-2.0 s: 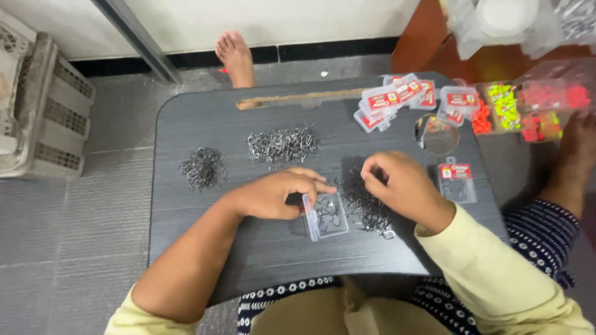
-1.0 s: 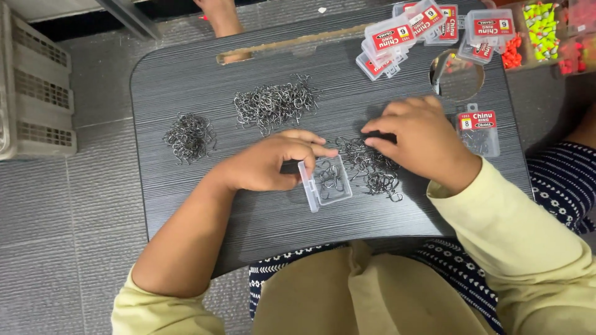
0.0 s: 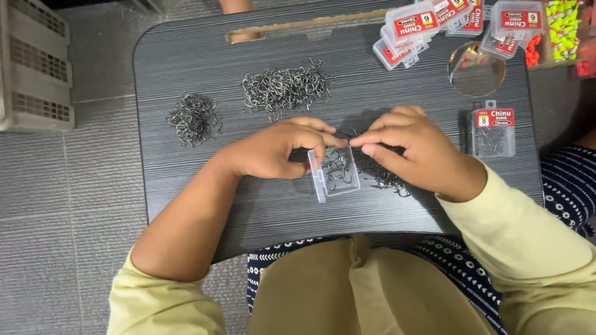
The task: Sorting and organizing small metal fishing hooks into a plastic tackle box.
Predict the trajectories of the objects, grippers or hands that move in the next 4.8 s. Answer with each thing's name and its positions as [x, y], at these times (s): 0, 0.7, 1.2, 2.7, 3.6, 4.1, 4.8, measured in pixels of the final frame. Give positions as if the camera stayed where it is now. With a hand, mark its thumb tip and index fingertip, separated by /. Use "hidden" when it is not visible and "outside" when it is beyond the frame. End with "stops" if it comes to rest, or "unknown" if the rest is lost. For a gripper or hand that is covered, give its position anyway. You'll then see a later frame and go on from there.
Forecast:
right hand: [366, 149]/[356, 145] [374, 137]/[368, 130] [377, 135]/[375, 131] [375, 134]/[372, 129] [372, 144]/[368, 136] [369, 145]/[366, 143] [373, 132]/[365, 130]

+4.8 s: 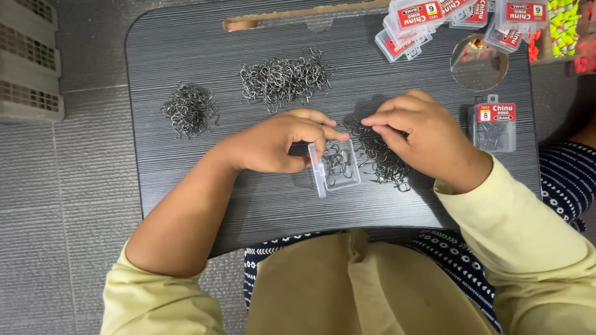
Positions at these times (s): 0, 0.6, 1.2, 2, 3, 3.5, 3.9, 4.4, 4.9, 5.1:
right hand: [375, 126]/[367, 123] [390, 122]/[378, 124] [380, 124]/[374, 116] [390, 113]/[391, 105] [378, 122]/[367, 117] [384, 119]/[381, 112] [377, 124]/[374, 121] [363, 141]/[360, 134] [363, 125]/[361, 120] [367, 123]/[367, 119]

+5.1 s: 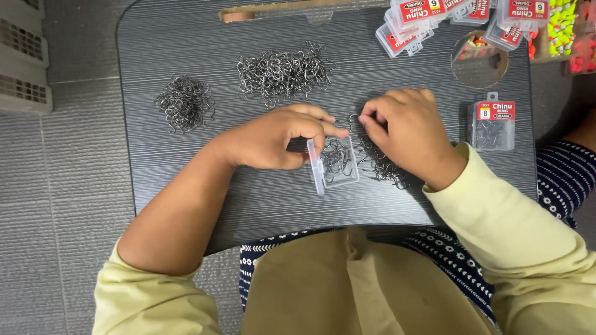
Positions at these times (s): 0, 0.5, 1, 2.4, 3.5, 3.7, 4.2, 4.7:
right hand: [367, 120]/[367, 116] [369, 124]/[369, 119] [367, 129]/[360, 127] [367, 139]/[362, 135] [363, 126]/[360, 121] [364, 122]/[364, 115] [362, 125]/[363, 118] [367, 118]/[365, 114]

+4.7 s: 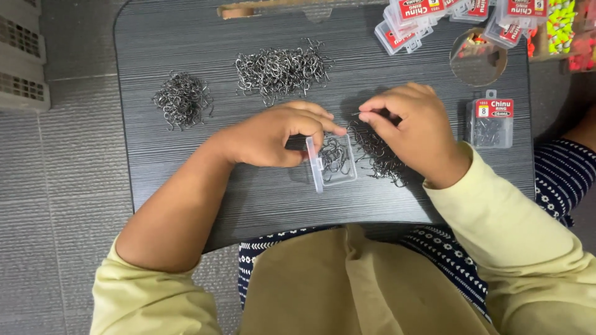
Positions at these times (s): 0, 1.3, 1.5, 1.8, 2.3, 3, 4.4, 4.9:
right hand: [366, 116]/[364, 112] [361, 133]/[359, 128] [366, 125]/[362, 119] [373, 146]/[371, 137] [374, 145]/[373, 141] [372, 130]/[366, 124] [374, 130]/[369, 117] [370, 135]/[363, 124]

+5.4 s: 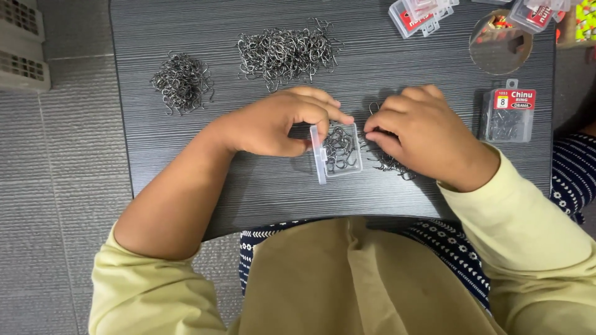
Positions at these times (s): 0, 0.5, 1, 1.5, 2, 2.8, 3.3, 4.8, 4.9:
right hand: [374, 138]/[372, 130] [384, 117]/[380, 111] [379, 130]/[375, 120] [371, 137]/[372, 129] [371, 139]/[372, 129] [384, 128]/[380, 122] [375, 130]/[374, 126] [371, 129]/[367, 121] [367, 136]/[365, 125]

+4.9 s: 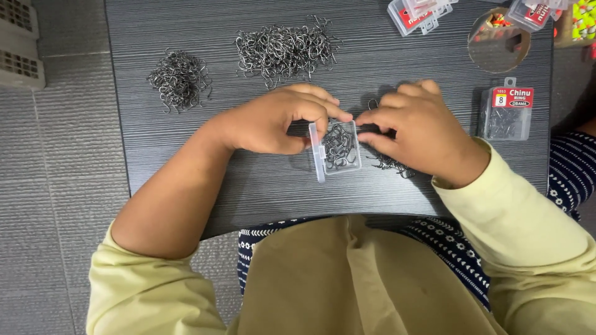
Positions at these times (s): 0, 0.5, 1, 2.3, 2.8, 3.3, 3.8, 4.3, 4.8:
right hand: [366, 134]/[363, 123] [372, 125]/[370, 122] [376, 136]/[372, 128] [380, 114]/[382, 110] [405, 104]/[406, 98] [389, 115]/[389, 112] [397, 118]/[398, 103] [390, 111]/[393, 105] [391, 107]/[392, 101]

